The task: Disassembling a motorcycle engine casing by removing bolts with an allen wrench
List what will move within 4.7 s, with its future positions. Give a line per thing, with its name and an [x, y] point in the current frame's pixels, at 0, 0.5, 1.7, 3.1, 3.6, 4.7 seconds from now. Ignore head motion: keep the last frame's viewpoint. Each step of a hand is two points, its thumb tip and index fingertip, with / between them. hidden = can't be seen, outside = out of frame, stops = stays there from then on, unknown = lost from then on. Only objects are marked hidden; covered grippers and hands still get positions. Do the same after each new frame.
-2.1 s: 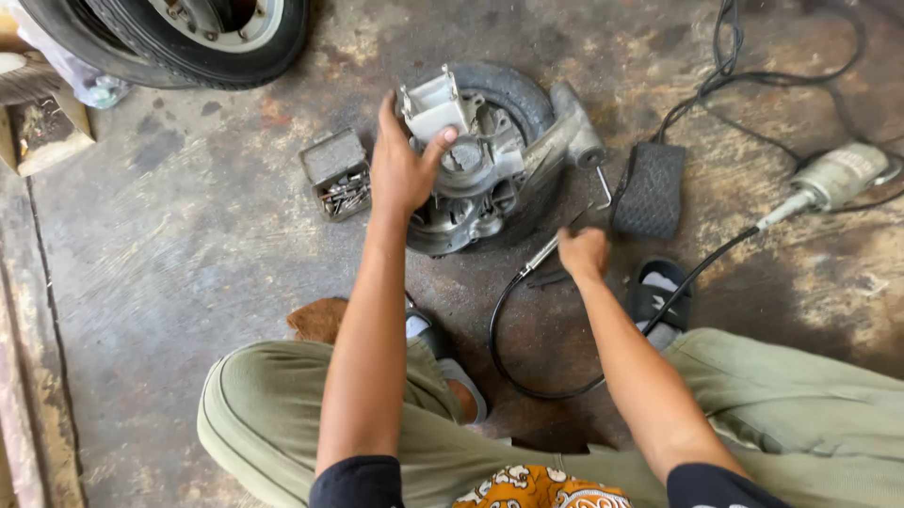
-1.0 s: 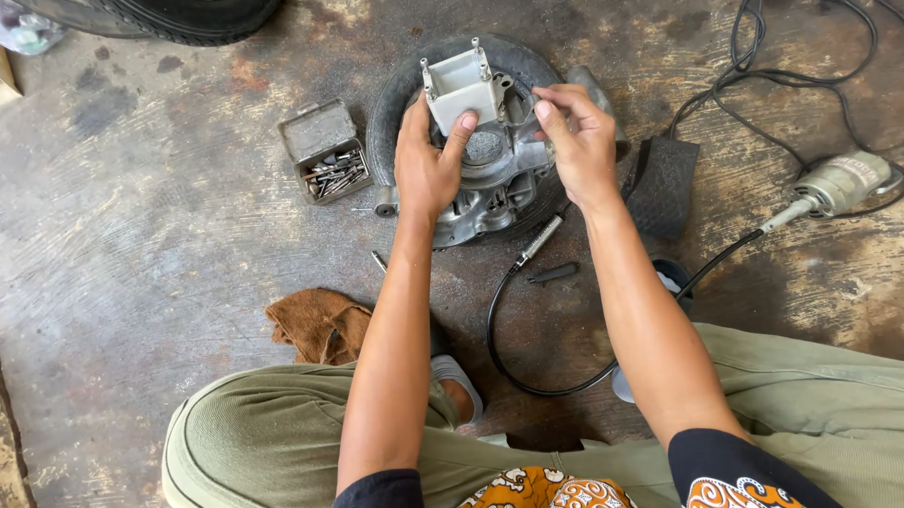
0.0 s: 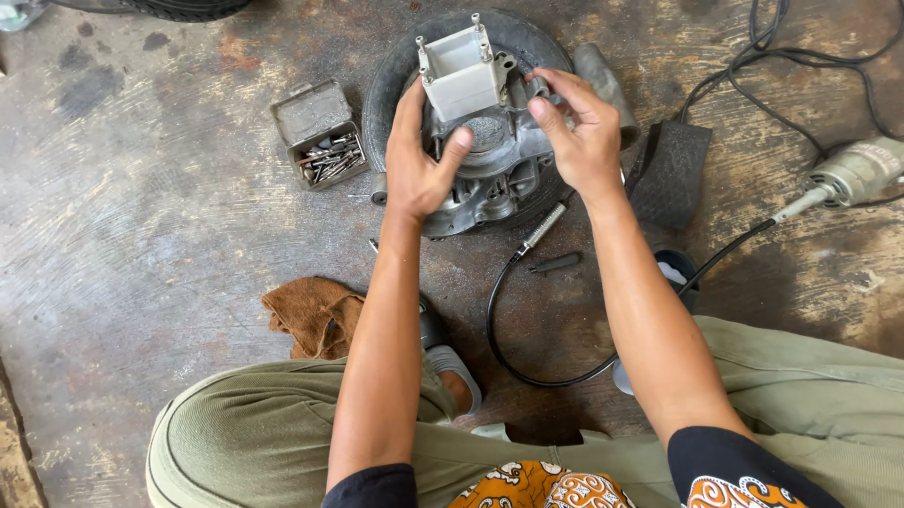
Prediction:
silver metal engine casing: [484, 144] [488, 136] [480, 148] [473, 133] [476, 132] [484, 124]
left hand: [468, 131]/[426, 72] [465, 121]/[429, 77] [462, 107]/[426, 86] [464, 86]/[413, 72] [466, 83]/[399, 70] [484, 76]/[411, 62]
right hand: [532, 107]/[537, 74] [541, 100]/[530, 68] [543, 76]/[533, 68] [509, 88]/[511, 49] [516, 98]/[514, 51] [520, 96]/[529, 75]

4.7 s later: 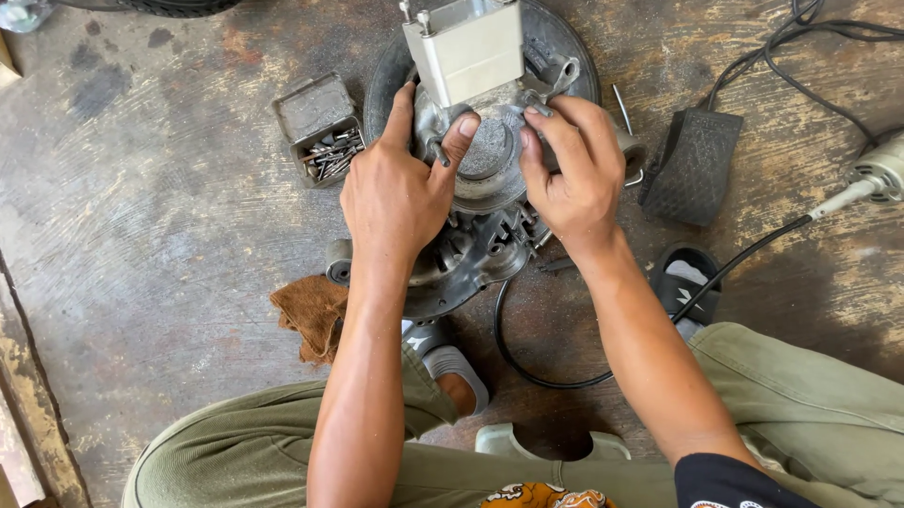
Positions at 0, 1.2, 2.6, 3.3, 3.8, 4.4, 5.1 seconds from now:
silver metal engine casing: [480, 167] [477, 170] [469, 167] [460, 166] stops
left hand: [476, 121]/[399, 90] [464, 115]/[388, 90] [448, 113]/[381, 95] [437, 118]/[375, 91] [427, 114]/[372, 95] [432, 103]/[390, 98] [434, 137]/[369, 93]
right hand: [523, 131]/[532, 111] [614, 101]/[622, 86] [573, 134]/[571, 107] [528, 121]/[521, 109] [529, 104]/[524, 87] [523, 184]/[536, 104] [507, 170]/[526, 138]

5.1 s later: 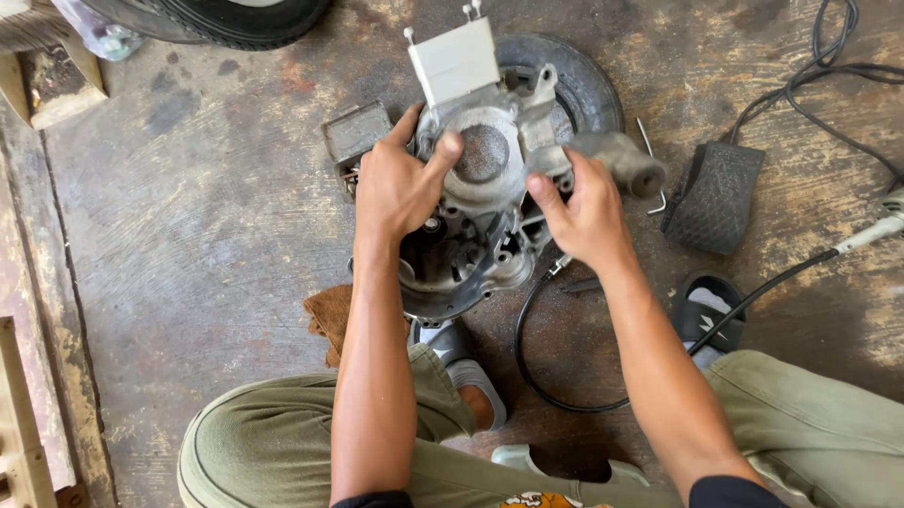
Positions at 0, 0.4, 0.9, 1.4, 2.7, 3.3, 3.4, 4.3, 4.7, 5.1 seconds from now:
silver metal engine casing: [483, 176] [492, 175] [513, 173] [519, 161] [542, 178] [547, 176] [547, 175] [563, 179] [519, 202] [495, 196]
left hand: [464, 139]/[409, 108] [426, 177]/[439, 105] [454, 186]/[449, 101] [526, 210]/[470, 125] [568, 241]/[522, 161] [573, 255]/[530, 162] [573, 255]/[531, 162] [517, 180]/[489, 170] [452, 198]/[511, 175] [476, 205]/[511, 193]
right hand: [526, 181]/[545, 156] [515, 213]/[562, 165] [543, 216]/[578, 173] [556, 190]/[579, 159] [642, 160]/[608, 144] [648, 160]/[614, 150] [648, 159]/[614, 148] [609, 207]/[626, 199] [574, 197]/[561, 123] [479, 188]/[501, 140]

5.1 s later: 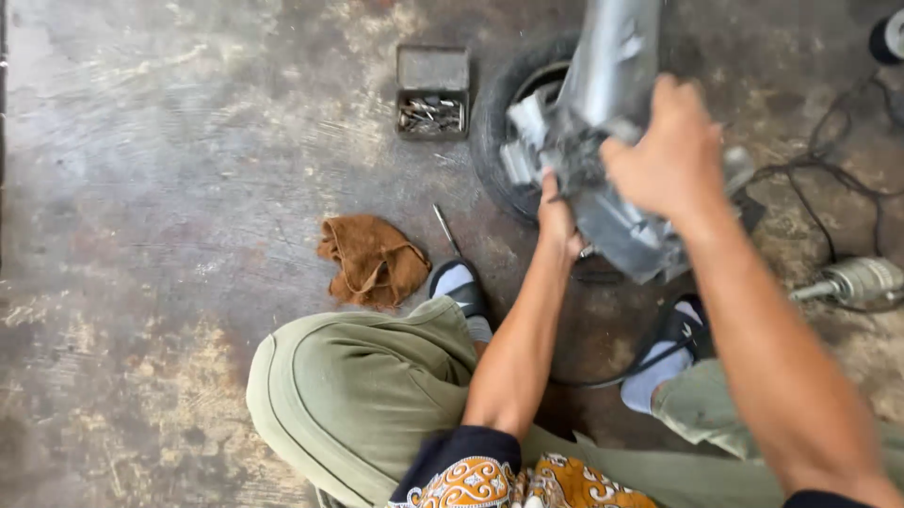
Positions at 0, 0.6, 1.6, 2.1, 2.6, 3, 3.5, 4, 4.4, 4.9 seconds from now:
silver metal engine casing: [593, 162] [629, 169] [582, 134] [570, 154] [581, 152] [608, 153] [604, 146] [592, 139] [598, 138] [586, 146]
long L-shaped allen wrench: [771, 178] [771, 178] [771, 178] [771, 178] [771, 178] [771, 178] [771, 178] [771, 178] [745, 173] [697, 175]
left hand: [546, 172]/[582, 169] [562, 163]/[582, 179] [580, 180]/[568, 112] [586, 189]/[561, 139] [589, 191]/[570, 124] [616, 205]/[601, 109] [619, 212]/[604, 102] [594, 200]/[563, 104] [611, 192]/[579, 95] [599, 188]/[586, 110]
right hand: [622, 142]/[656, 102] [647, 182]/[712, 113] [700, 186]/[698, 140] [664, 197]/[668, 154] [690, 201]/[692, 171] [665, 204]/[687, 164] [656, 198]/[664, 174] [700, 187]/[700, 176] [728, 194]/[726, 185] [666, 200]/[673, 198]

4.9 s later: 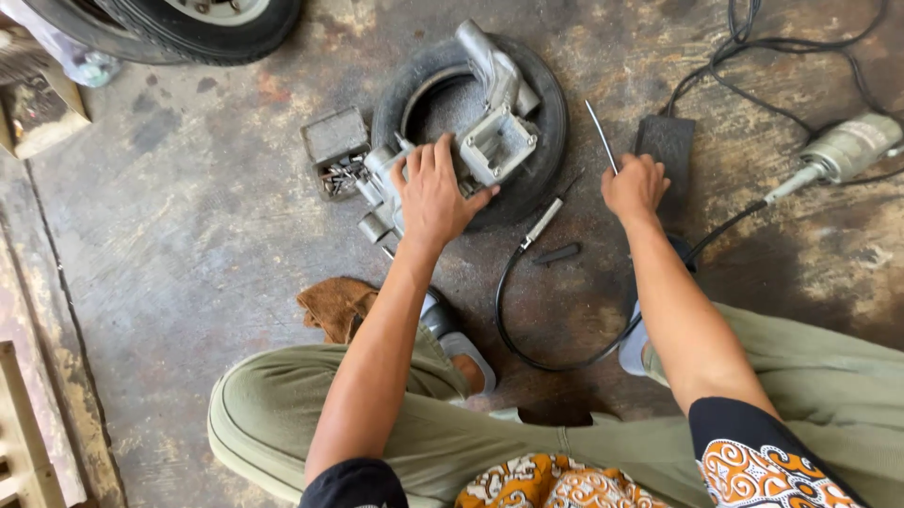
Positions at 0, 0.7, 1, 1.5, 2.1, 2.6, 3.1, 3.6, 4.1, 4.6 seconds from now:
silver metal engine casing: [463, 164] [462, 170] [463, 171] [462, 169] [458, 170] [458, 171] [459, 170] [457, 168] [436, 195] [436, 195]
long L-shaped allen wrench: [605, 143] [597, 142] [629, 134] [581, 210] [619, 105] [502, 123] [492, 127] [489, 129] [538, 97] [539, 112]
left hand: [494, 195]/[448, 133] [487, 204]/[449, 144] [490, 211]/[453, 145] [496, 208]/[455, 143] [502, 212]/[454, 130] [502, 211]/[455, 132] [502, 212]/[455, 130] [504, 219]/[454, 129] [499, 136]/[507, 123] [406, 113]/[409, 95]
right hand: [610, 169]/[618, 164] [604, 177]/[619, 173] [626, 136]/[633, 135] [602, 164]/[603, 162] [696, 32]/[709, 34] [538, 61]/[551, 64] [524, 65]/[537, 65] [519, 70]/[533, 69] [617, 12]/[621, 8] [605, 42]/[613, 44]

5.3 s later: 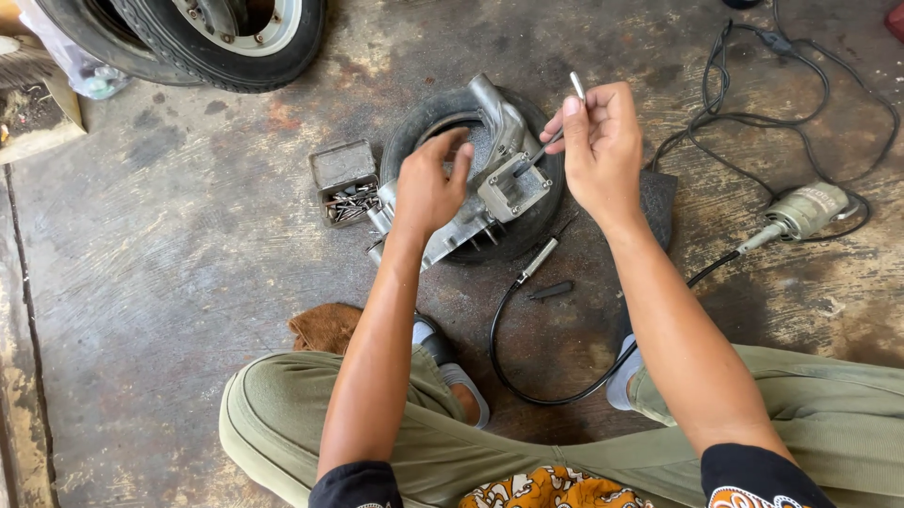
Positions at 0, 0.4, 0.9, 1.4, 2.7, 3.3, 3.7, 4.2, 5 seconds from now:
silver metal engine casing: [476, 200] [479, 196] [481, 192] [483, 191] [483, 219] stops
long L-shaped allen wrench: [548, 144] [548, 141] [545, 143] [544, 142] [563, 139] [566, 144] [562, 154] [574, 152] [569, 145]
left hand: [467, 147]/[463, 132] [521, 230]/[477, 143] [513, 236]/[479, 154] [493, 222]/[481, 155] [506, 161]/[499, 134] [546, 163]/[555, 153] [535, 169]/[540, 162] [513, 173]/[519, 164] [505, 176]/[515, 164]
right hand: [568, 103]/[579, 109] [566, 96]/[579, 114] [553, 99]/[561, 115] [546, 104]/[545, 107] [602, 135]/[594, 106] [626, 148]/[614, 116] [604, 158]/[587, 128] [634, 146]/[598, 122] [638, 90]/[586, 126]

